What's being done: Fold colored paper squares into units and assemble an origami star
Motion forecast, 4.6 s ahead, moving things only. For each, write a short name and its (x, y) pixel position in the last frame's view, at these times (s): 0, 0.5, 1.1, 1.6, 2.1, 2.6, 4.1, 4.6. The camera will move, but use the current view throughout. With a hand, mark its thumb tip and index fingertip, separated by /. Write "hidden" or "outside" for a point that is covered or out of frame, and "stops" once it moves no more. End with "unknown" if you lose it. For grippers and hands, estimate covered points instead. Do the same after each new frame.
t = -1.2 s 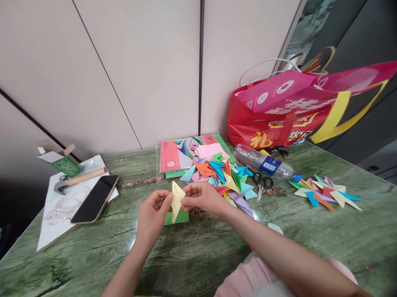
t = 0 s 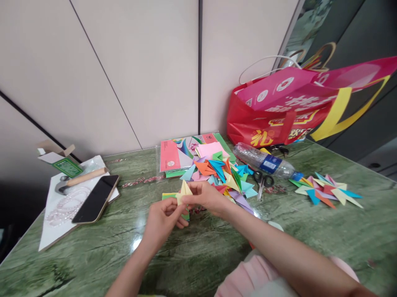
pale yellow folded origami unit: (184, 193) (186, 197) (197, 194) (206, 165) (208, 160) stops
green paper square: (174, 200) (174, 200) (174, 200) (178, 209) (178, 205) (180, 196) (178, 190) (179, 195)
left hand: (189, 205)/(187, 210) (193, 208)/(189, 222) (191, 211)/(189, 217) (177, 227)/(182, 210) (174, 212)/(179, 215) (174, 201)/(180, 198) (175, 197)/(173, 189) (174, 196)/(171, 187)
right hand: (181, 202)/(181, 198) (179, 198)/(185, 202) (185, 187)/(202, 190) (206, 163)/(209, 164) (209, 167)/(206, 154) (188, 211)/(179, 195) (181, 196)/(184, 193) (181, 197)/(180, 184)

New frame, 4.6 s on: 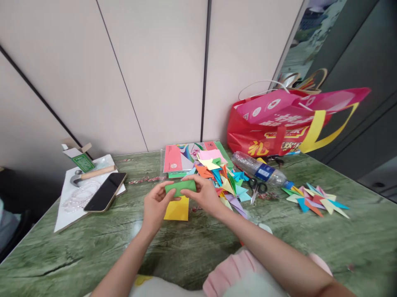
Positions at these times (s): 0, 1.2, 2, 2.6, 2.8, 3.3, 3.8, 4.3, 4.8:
green paper square: (181, 188) (187, 202) (186, 207) (185, 208) stops
left hand: (176, 190)/(174, 183) (182, 203)/(178, 194) (181, 207)/(177, 199) (181, 209)/(179, 200) (180, 208)/(178, 201) (183, 210)/(181, 202) (185, 211)/(184, 203) stops
right hand: (182, 191)/(181, 181) (191, 204)/(190, 195) (191, 208)/(190, 199) (191, 209)/(190, 199) (191, 209)/(190, 198) (191, 204)/(190, 202) stops

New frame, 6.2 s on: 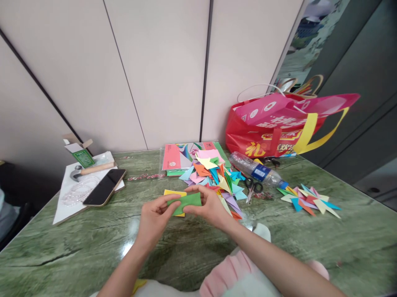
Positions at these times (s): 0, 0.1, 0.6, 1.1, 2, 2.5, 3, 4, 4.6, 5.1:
green paper square: (185, 202) (186, 202) (182, 200) (178, 197) (183, 207) (181, 204) (183, 203) (186, 200) stops
left hand: (180, 204)/(181, 198) (180, 203)/(181, 198) (176, 201)/(178, 196) (174, 198)/(174, 193) (181, 204)/(181, 199) (188, 212)/(185, 202) (184, 209)/(187, 205) (180, 208)/(181, 201) (178, 197)/(181, 203) (179, 198)/(183, 203)
right hand: (183, 212)/(185, 192) (183, 211)/(185, 193) (188, 206)/(189, 200) (187, 205)/(189, 190) (187, 204)/(182, 199) (188, 202)/(183, 197) (190, 201)/(184, 196) (192, 197)/(187, 192) (192, 197)/(186, 191) (191, 200)/(185, 197)

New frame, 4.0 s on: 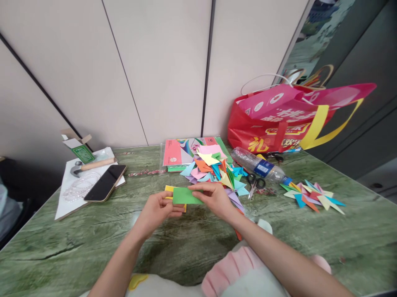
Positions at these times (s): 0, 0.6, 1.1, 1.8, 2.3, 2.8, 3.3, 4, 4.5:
left hand: (181, 204)/(181, 197) (179, 194)/(182, 199) (180, 194)/(184, 199) (179, 194)/(182, 195) (176, 193)/(180, 186) (181, 200)/(178, 188) (186, 206)/(183, 192) (184, 204)/(185, 193) (185, 204)/(185, 195)
right hand: (193, 193)/(188, 188) (194, 193)/(187, 187) (192, 196)/(186, 194) (186, 211)/(186, 207) (186, 205)/(188, 201) (188, 200)/(189, 201) (187, 201)/(188, 194) (188, 203)/(187, 192) (188, 203)/(187, 196)

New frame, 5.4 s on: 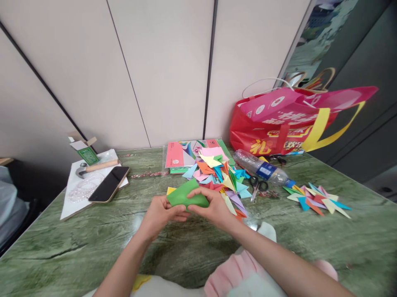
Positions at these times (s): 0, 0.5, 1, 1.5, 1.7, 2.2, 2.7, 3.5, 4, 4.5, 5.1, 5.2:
green paper square: (187, 195) (186, 196) (186, 194) (190, 197) (190, 196) (186, 191) (189, 213) (184, 212) stops
left hand: (189, 209)/(189, 205) (189, 207)/(189, 204) (188, 203)/(185, 203) (191, 206)/(189, 206) (191, 205)/(188, 204) (184, 201)/(181, 200) (188, 219)/(185, 220) (181, 198)/(180, 198) (182, 200)/(181, 197) (185, 204)/(184, 200) (188, 206)/(185, 200) (187, 208)/(185, 200)
right hand: (190, 208)/(189, 200) (189, 205)/(189, 206) (191, 205)/(195, 178) (189, 208)/(192, 185) (191, 208)/(193, 187) (195, 203)/(193, 185) (195, 195)/(192, 187) (195, 201)/(181, 193) (188, 204)/(186, 202) (188, 205)/(189, 197) stops

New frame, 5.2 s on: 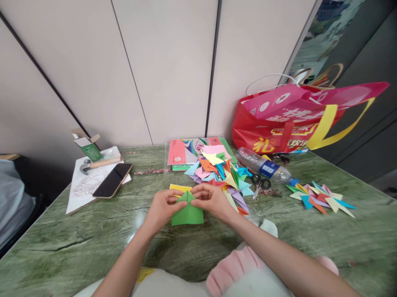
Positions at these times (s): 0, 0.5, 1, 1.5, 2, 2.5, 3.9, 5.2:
green paper square: (187, 209) (187, 211) (190, 215) (190, 214) (191, 219) (183, 210) (190, 183) (192, 183)
left hand: (190, 204)/(187, 196) (190, 205)/(187, 198) (192, 211)/(190, 202) (193, 207)/(189, 200) (190, 201)/(188, 208) (179, 190)/(177, 196) (189, 197)/(190, 194) (187, 195)/(187, 195)
right hand: (190, 204)/(191, 193) (190, 204)/(190, 197) (192, 199)/(194, 204) (191, 200)/(194, 203) (192, 206)/(193, 209) (195, 198)/(196, 201) (194, 195)/(194, 195) (194, 194)/(195, 197)

